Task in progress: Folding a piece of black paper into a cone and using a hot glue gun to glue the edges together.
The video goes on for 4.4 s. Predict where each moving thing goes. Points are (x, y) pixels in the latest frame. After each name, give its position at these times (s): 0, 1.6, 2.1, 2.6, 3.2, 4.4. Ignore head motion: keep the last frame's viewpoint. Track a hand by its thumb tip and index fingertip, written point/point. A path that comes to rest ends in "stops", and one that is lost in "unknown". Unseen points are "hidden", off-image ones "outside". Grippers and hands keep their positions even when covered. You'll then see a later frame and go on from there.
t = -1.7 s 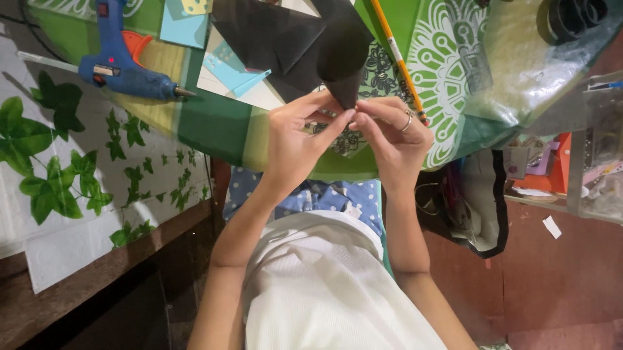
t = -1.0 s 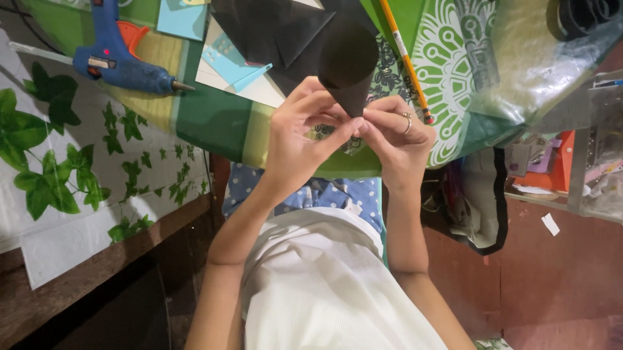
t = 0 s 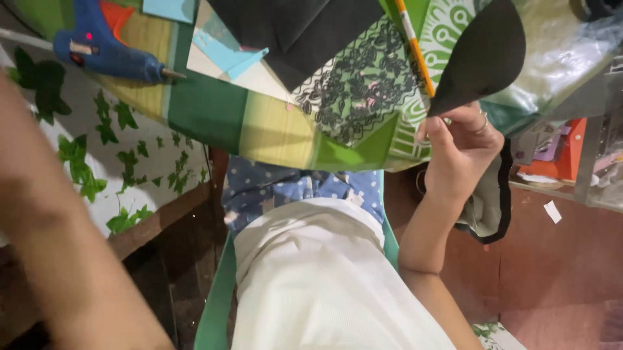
black paper cone: (479, 58) (444, 79) (413, 108) (414, 128) (389, 84) (373, 110)
small white ball: hidden hidden (448, 166) (395, 142) (384, 96) (374, 130)
right hand: (425, 119)/(435, 117) (409, 119)/(421, 115) (393, 142)/(413, 160) (381, 147)/(389, 155) (364, 138)/(373, 132) (364, 144)/(369, 138)

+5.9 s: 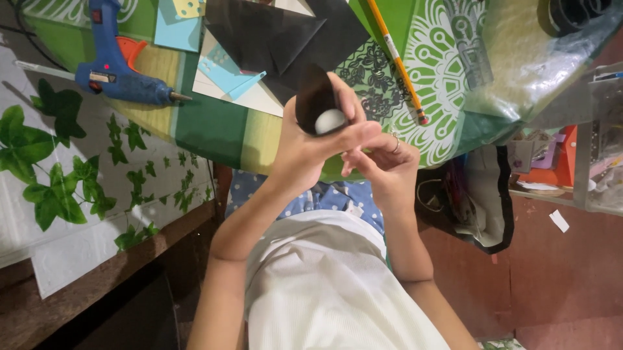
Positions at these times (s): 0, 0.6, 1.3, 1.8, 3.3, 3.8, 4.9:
black paper cone: (318, 102) (306, 100) (332, 117) (329, 118) (376, 104) (387, 83) (397, 100)
small white ball: (330, 122) (315, 112) (340, 135) (337, 135) (376, 119) (386, 94) (392, 116)
left hand: (377, 130)/(352, 115) (357, 94)/(332, 101) (392, 131)/(361, 129) (391, 122)/(358, 111) (417, 146)/(395, 71) (388, 140)/(395, 129) (386, 141)/(394, 137)
right hand: (348, 154)/(352, 149) (364, 147)/(357, 139) (360, 166)/(357, 165) (356, 163)/(363, 155) (367, 151)/(372, 156) (366, 144)/(375, 136) (374, 147)/(381, 140)

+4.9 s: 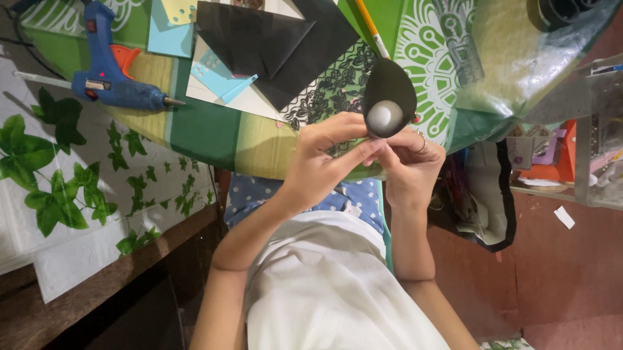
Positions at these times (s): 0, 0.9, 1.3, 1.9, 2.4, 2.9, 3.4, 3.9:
black paper cone: (388, 99) (388, 93) (392, 91) (387, 84) (396, 88) (387, 68) (344, 41) (349, 47)
small white ball: (385, 116) (385, 109) (389, 106) (386, 94) (394, 100) (387, 71) (337, 22) (350, 59)
left hand: (378, 140)/(385, 137) (380, 136)/(386, 141) (384, 143)/(392, 139) (382, 140)/(389, 115) (387, 150)/(393, 124) (380, 137)/(383, 126) (358, 102)/(365, 98) (360, 105)/(362, 96)
right hand: (368, 147)/(376, 140) (365, 144)/(374, 143) (366, 147)/(376, 145) (369, 154)/(376, 145) (368, 149)/(377, 147) (358, 145)/(366, 137) (406, 125)/(398, 119) (398, 129)/(390, 120)

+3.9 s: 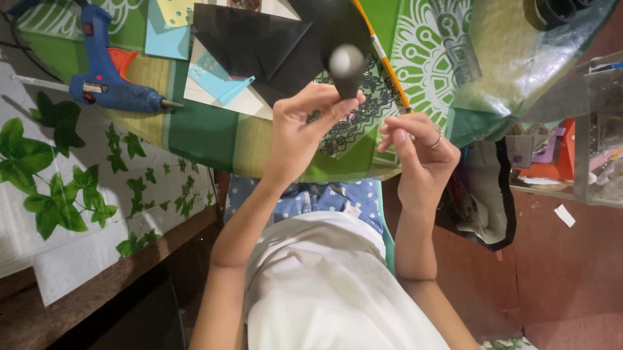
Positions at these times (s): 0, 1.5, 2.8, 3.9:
black paper cone: (345, 49) (380, 90) (345, 88) (324, 37)
small white ball: (346, 60) (375, 98) (348, 94) (343, 32)
left hand: (356, 106)/(358, 97) (352, 127)/(354, 117) (314, 113)/(319, 100) (311, 79)/(311, 70)
right hand: (394, 129)/(387, 120) (409, 121)/(412, 88) (362, 103)/(356, 82) (330, 53)/(333, 29)

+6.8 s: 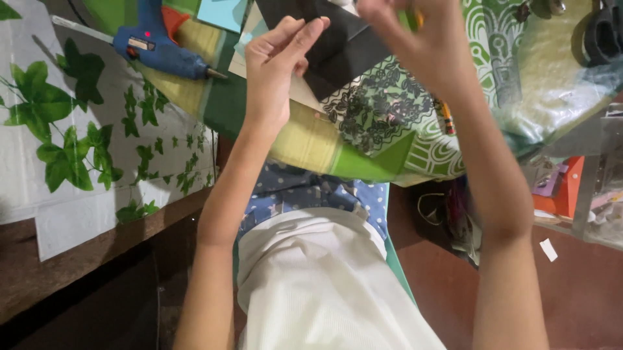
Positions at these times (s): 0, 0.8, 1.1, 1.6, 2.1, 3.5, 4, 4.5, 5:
black paper cone: (336, 21) (334, 54) (311, 160) (339, 126) (364, 155) (346, 170) (334, 152) (339, 172) (330, 177)
left hand: (316, 30)/(325, 22) (325, 97)/(351, 89) (342, 107)/(349, 133) (375, 124)/(385, 127) (384, 129)/(390, 127) (366, 142)/(377, 132) (362, 147)/(360, 122) (355, 141)/(369, 137) (345, 152)/(351, 141)
right hand: (363, 5)/outside (372, 101)/(373, 114) (372, 161)/(379, 163) (378, 111)/(387, 118) (402, 121)/(388, 113) (371, 134)/(370, 127) (358, 126)/(358, 121) (368, 136)/(364, 130) (347, 145)/(344, 142)

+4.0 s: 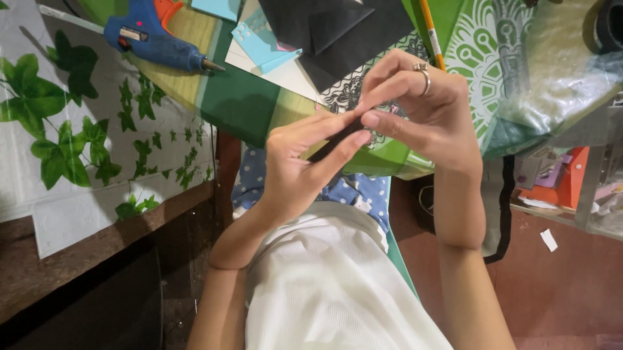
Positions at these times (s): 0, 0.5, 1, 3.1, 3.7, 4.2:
black paper cone: (336, 144) (342, 164) (332, 170) (134, 145) (133, 194) (350, 127)
blue hot glue gun: (149, 36) (149, 36) (149, 36) (162, 51) (359, 128) (494, 136)
left hand: (366, 138)/(364, 111) (359, 132)/(373, 128) (347, 144)/(354, 132) (95, 121)/(100, 108) (54, 197)/(64, 196) (356, 90)/(359, 78)
right hand: (361, 116)/(362, 111) (372, 126)/(368, 120) (350, 136)/(347, 133) (180, 21)/(148, 17) (325, 105)/(323, 126) (480, 153)/(442, 131)

